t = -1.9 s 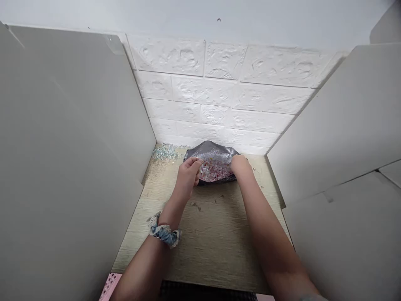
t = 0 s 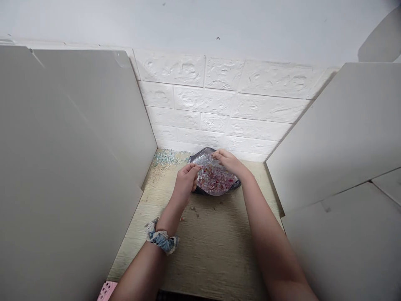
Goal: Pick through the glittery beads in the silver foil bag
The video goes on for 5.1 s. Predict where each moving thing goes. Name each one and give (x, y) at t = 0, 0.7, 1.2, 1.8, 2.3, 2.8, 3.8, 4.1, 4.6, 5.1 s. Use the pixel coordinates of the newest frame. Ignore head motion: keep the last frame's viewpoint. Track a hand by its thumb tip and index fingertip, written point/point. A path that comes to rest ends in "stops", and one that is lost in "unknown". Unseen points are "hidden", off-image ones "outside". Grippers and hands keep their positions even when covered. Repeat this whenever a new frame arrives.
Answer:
right hand: (214, 154)/(212, 158) (210, 170)/(203, 172) (226, 171)/(221, 172) (199, 175)/(195, 177) (201, 174)/(198, 178) (198, 175)/(195, 180) (203, 162)/(200, 162) (201, 163)/(198, 163) stops

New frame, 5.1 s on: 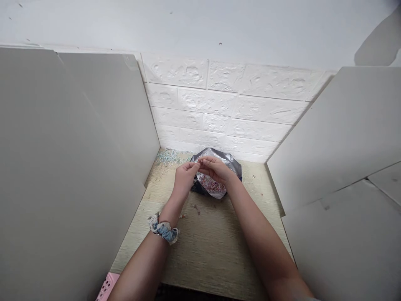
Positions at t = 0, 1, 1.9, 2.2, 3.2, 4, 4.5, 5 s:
right hand: (201, 161)/(199, 161) (201, 163)/(199, 162) (200, 161)/(200, 164) (201, 162)/(201, 167) (216, 182)/(216, 183) (218, 177)/(214, 176) (218, 183)/(215, 184) (216, 184)/(212, 182)

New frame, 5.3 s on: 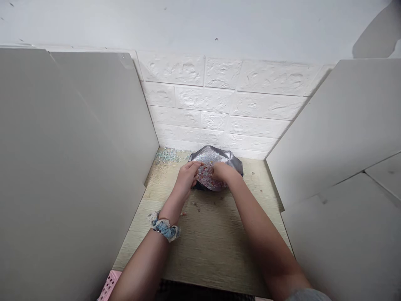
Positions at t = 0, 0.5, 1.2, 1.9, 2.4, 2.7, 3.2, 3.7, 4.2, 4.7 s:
right hand: (215, 176)/(213, 176) (202, 176)/(198, 176) (202, 161)/(203, 164) (203, 160)/(204, 160) (202, 161)/(202, 162) (204, 155)/(203, 158) (200, 156)/(200, 157) (198, 159)/(199, 158) (195, 160)/(198, 158) (195, 161)/(196, 159)

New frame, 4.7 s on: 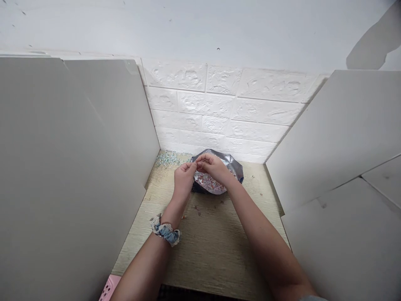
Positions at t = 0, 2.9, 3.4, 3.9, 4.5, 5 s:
left hand: (197, 164)/(199, 170) (205, 167)/(202, 170) (200, 164)/(198, 167) (197, 164)/(196, 166) (196, 164)/(195, 165) (200, 164)/(199, 166)

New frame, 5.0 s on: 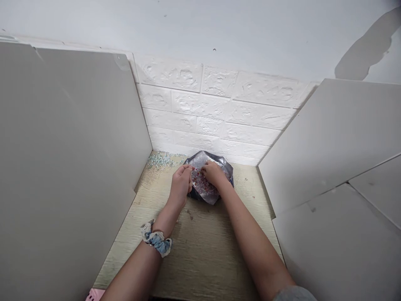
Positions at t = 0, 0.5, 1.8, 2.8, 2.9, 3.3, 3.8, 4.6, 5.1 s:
right hand: (204, 170)/(203, 174) (205, 171)/(203, 174) (196, 164)/(196, 165) (204, 173)/(200, 174) (205, 173)/(200, 175) (203, 172)/(198, 173) (201, 172)/(199, 173) (196, 172)/(196, 175) (197, 162)/(196, 165)

